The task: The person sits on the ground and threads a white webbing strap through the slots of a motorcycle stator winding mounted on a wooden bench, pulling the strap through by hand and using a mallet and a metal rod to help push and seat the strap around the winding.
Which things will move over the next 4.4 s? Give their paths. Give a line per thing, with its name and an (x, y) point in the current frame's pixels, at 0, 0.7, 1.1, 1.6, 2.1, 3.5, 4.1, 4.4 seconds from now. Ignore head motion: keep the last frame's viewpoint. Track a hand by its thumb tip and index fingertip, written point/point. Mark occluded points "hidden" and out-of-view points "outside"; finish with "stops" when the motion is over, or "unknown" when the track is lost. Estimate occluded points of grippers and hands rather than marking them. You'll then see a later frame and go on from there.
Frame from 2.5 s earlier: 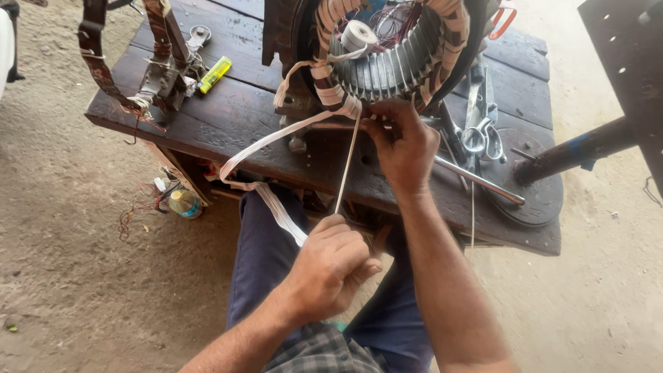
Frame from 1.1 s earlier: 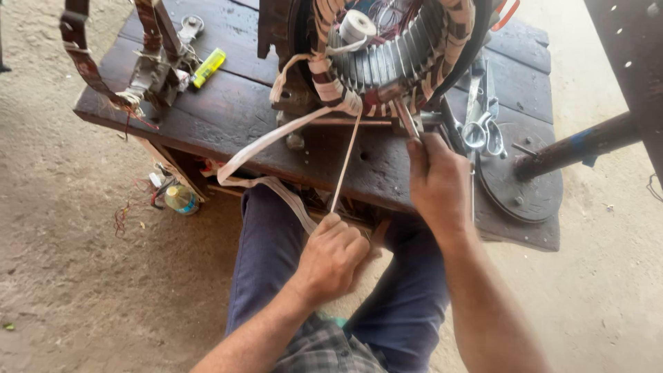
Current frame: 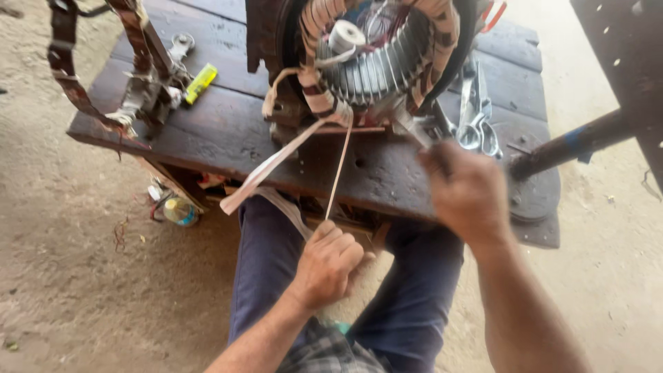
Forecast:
white webbing strap: (264, 193) (269, 192) (268, 190) (270, 193) (270, 196) (261, 187) (319, 240) (316, 238)
L-shaped metal socket wrench: (416, 133) (438, 103) (448, 94) (437, 105) (425, 111) (461, 177) stops
left hand: (373, 254)/(351, 264) (376, 253)/(354, 263) (377, 250)/(355, 262) (380, 249)/(357, 261) (378, 253)/(356, 265) (379, 246)/(358, 232) (339, 98)/(328, 97) (349, 96)/(342, 89)
right hand: (416, 153)/(425, 165) (427, 128)/(434, 139) (446, 119)/(444, 134) (437, 126)/(452, 141) (426, 127)/(448, 133) (348, 162)/(348, 161) (373, 151)/(369, 161) (370, 149)/(366, 159)

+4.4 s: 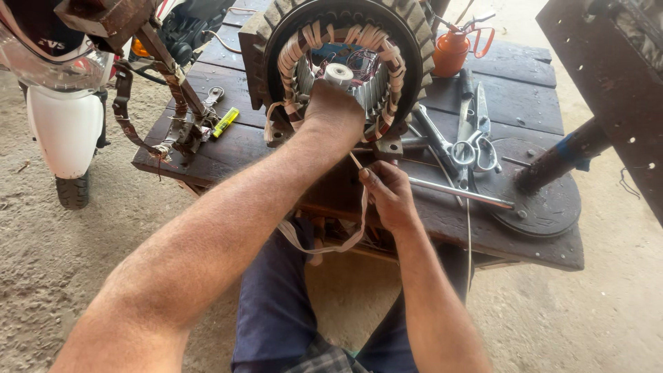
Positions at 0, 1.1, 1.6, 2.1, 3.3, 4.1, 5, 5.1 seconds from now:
white webbing strap: (316, 251) (298, 241) (364, 246) (304, 242) (328, 253) (331, 249) (322, 200) (321, 198)
left hand: (344, 126)/(340, 121) (322, 128)/(318, 123) unknown
right hand: (361, 170)/(361, 179) (356, 173)/(355, 181) (347, 172)/(342, 175) (351, 175)/(347, 173) (363, 175)/(365, 183) (358, 176)/(359, 176) (356, 180)/(360, 184) (355, 181)/(359, 184)

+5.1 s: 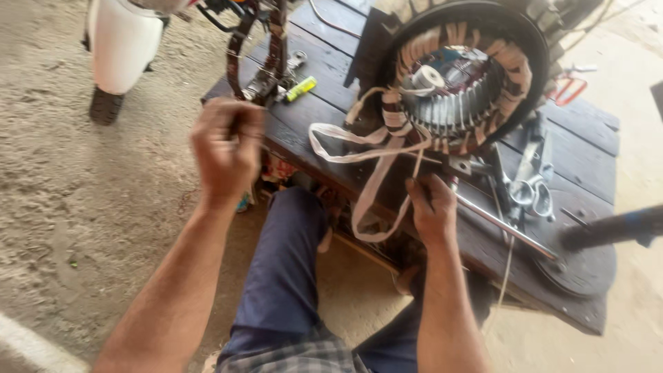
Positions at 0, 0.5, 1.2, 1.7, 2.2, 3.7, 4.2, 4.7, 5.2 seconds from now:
white webbing strap: (371, 189) (365, 209) (354, 141) (267, 111) (252, 99) (240, 111) stops
L-shaped metal socket wrench: (501, 225) (501, 225) (501, 225) (501, 225) (501, 225) (494, 220) (505, 189) (486, 160) (458, 162)
left hand: (260, 117)/(258, 121) (415, 137)/(412, 143) (345, 140)/(327, 132) (394, 151)/(386, 150) (342, 203)/(330, 223) (368, 283)/(341, 280) stops
right hand: (410, 183)/(412, 187) (413, 182)/(414, 187) (409, 181)/(412, 187) (385, 172)/(390, 164) (385, 169)/(394, 155) (492, 223)/(506, 210) (504, 221)/(497, 217) (476, 191)/(464, 199) (461, 188)/(451, 201)

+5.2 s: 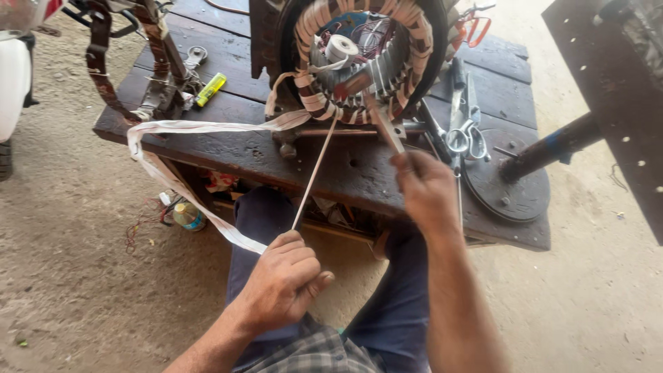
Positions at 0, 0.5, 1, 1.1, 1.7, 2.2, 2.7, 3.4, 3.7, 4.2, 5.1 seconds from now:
white webbing strap: (136, 136) (134, 137) (129, 138) (129, 138) (131, 136) (135, 138) (224, 217) (279, 244) (301, 248) (310, 231) (296, 185)
L-shaped metal socket wrench: (386, 130) (403, 114) (424, 126) (428, 118) (424, 156) (433, 164) stops
left hand: (333, 278)/(304, 285) (334, 276)/(305, 285) (334, 275)/(302, 285) (333, 276)/(302, 285) (338, 281)/(310, 289) (375, 302)/(349, 303) (222, 145)/(217, 134) (328, 147)/(321, 135) (336, 114)/(325, 109) (254, 116)/(239, 121) (241, 118)/(253, 138)
right hand: (396, 154)/(391, 169) (395, 150)/(389, 162) (442, 144)/(456, 155) (446, 142)/(462, 154) (439, 175)/(451, 172) (355, 170)/(370, 143) (334, 152)/(331, 136) (337, 156)/(336, 137) stops

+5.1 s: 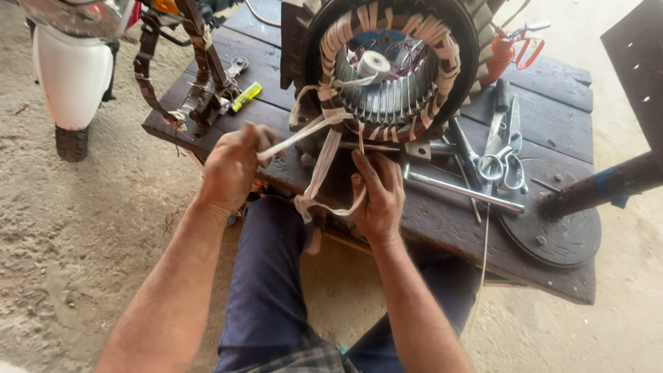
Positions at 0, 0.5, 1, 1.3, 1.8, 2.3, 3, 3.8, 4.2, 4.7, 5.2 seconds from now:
white webbing strap: (308, 197) (311, 206) (258, 144) (306, 196) (303, 182) (316, 223) (269, 168) (268, 171) (239, 189) (238, 191) (271, 198)
left hand: (259, 126)/(272, 147) (347, 135)/(345, 131) (188, 161)/(186, 157) (329, 139)/(304, 126) (166, 176)/(164, 188) (337, 137)/(327, 143) (231, 179)/(216, 168) (266, 192)/(279, 209) (262, 236)/(259, 258) (271, 268)/(251, 275) (303, 273)/(275, 276)
right hand: (356, 173)/(357, 151) (358, 170)/(357, 149) (355, 171)/(357, 149) (358, 172)/(357, 151) (356, 173)/(357, 152) (362, 162)/(359, 144) (317, 164)/(330, 127) (349, 156)/(377, 111) (348, 140)/(376, 110) (336, 127)/(367, 122) (441, 192)/(457, 180)

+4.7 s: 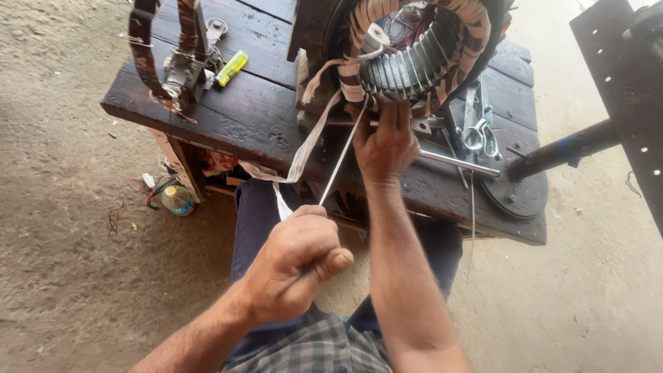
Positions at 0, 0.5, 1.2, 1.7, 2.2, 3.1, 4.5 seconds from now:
white webbing strap: (290, 178) (308, 182) (311, 184) (313, 184) (310, 182) (318, 184) (309, 170)
L-shaped metal socket wrench: (451, 162) (448, 160) (432, 128) (420, 125) (422, 133) (466, 179) (466, 179)
left hand: (346, 253)/(312, 264) (351, 254)/(322, 261) (349, 254)/(316, 260) (348, 258)/(316, 264) (347, 253)/(314, 261) (412, 290)/(387, 288) (263, 105)/(262, 104)
right hand: (347, 104)/(377, 99) (432, 163)/(446, 152) (432, 149)/(421, 153) (421, 146)/(410, 154) (421, 149)/(416, 156) (349, 145)/(366, 116) (370, 139)/(368, 113)

